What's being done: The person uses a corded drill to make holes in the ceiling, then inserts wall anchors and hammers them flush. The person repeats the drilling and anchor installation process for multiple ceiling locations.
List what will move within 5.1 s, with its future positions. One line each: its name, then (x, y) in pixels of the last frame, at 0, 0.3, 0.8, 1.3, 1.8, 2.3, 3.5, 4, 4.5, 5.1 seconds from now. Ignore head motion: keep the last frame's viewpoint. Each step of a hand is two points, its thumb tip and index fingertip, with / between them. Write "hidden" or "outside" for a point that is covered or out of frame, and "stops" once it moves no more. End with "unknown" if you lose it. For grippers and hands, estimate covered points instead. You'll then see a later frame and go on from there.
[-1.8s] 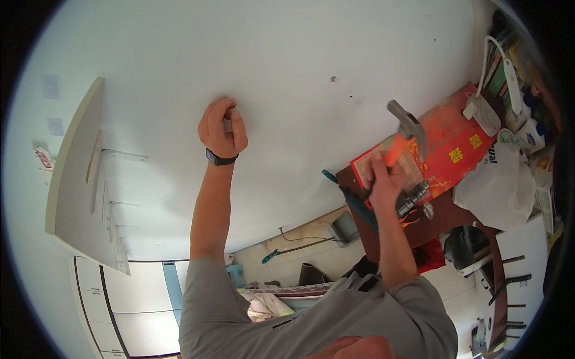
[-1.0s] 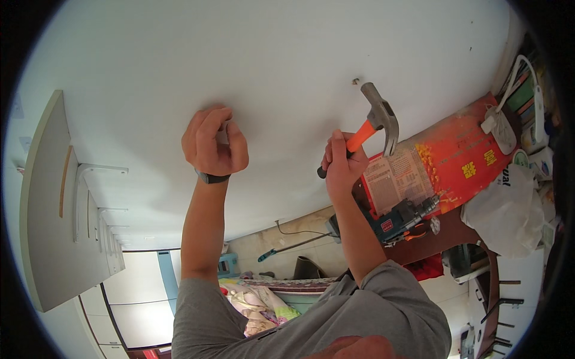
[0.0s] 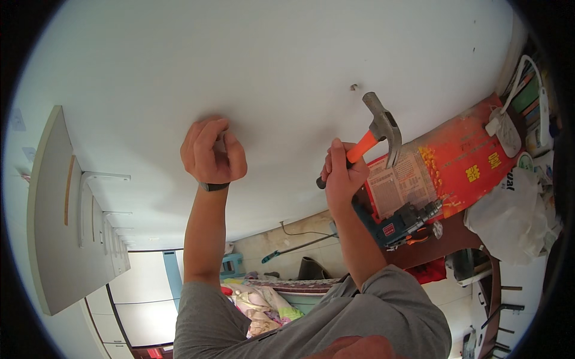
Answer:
claw hammer with orange and black handle: (365, 143) (362, 144) (367, 154) (359, 143) (368, 153) (368, 152) (402, 294) (438, 332) (444, 335) (459, 291)
left hand: (222, 133)/(221, 120) (222, 132)/(221, 120) (218, 134)/(219, 120) (220, 133)/(220, 120) (219, 132)/(219, 119) (218, 132)/(219, 119) (277, 134)/(275, 123) (346, 74)/(358, 77) (349, 74)/(358, 81) (402, 211)/(404, 215)
right hand: (338, 142)/(333, 153) (336, 143)/(331, 154) (335, 147)/(331, 157) (330, 144)/(326, 155) (335, 144)/(332, 155) (338, 146)/(335, 156) (391, 278)/(397, 276) (430, 315)/(430, 320) (437, 315)/(436, 320) (450, 279)/(457, 274)

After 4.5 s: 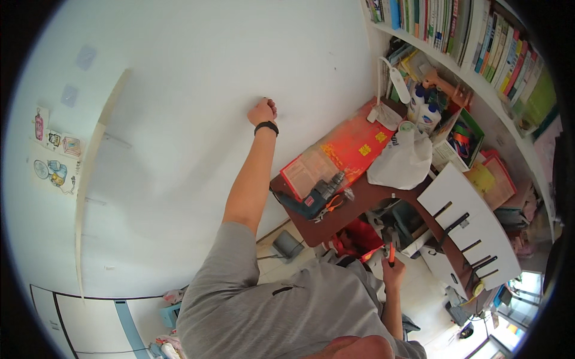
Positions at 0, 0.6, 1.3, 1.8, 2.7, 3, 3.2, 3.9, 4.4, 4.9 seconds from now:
claw hammer with orange and black handle: (392, 252) (378, 212) (361, 175) (360, 165) stops
teal and grey electric drill: (319, 196) (319, 196) (319, 196) (326, 190) (298, 179) (302, 164) (302, 152) (299, 141) (296, 135) (294, 136)
left hand: (265, 98)/(270, 100) (314, 180)/(316, 184) (319, 174)/(314, 171) (331, 206)/(317, 187) (302, 186)/(302, 175) (302, 165)/(305, 158) (302, 150)/(307, 149) (295, 137)/(305, 139) (293, 129)/(302, 133) (292, 131)/(300, 134)
right hand: (384, 258)/(387, 264) (377, 224)/(382, 219) (362, 189)/(368, 184) (362, 188)/(371, 176) (312, 223)/(319, 192) (304, 202)/(319, 174) (309, 189)/(321, 163) (312, 178)/(317, 153) (313, 169)/(315, 149) (309, 172)/(313, 155)

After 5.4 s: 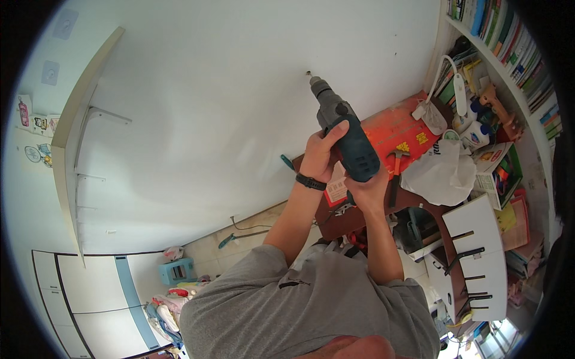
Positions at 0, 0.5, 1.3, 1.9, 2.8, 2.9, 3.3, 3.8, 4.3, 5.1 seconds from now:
left hand: (342, 124)/(348, 126) (342, 123)/(347, 126) (343, 122)/(349, 124) (342, 121)/(347, 124) (343, 120)/(348, 122) (344, 121)/(347, 123) (350, 123)/(350, 126) (355, 126)/(350, 124) (353, 128)/(349, 126) (350, 126)/(351, 127)
right hand: (350, 173)/(356, 156) (350, 173)/(357, 154) (354, 173)/(359, 145) (352, 171)/(358, 144) (350, 167)/(357, 150) (351, 170)/(357, 149) (352, 169)/(361, 152) (354, 176)/(364, 159) (355, 180)/(367, 162) (350, 176)/(361, 158)

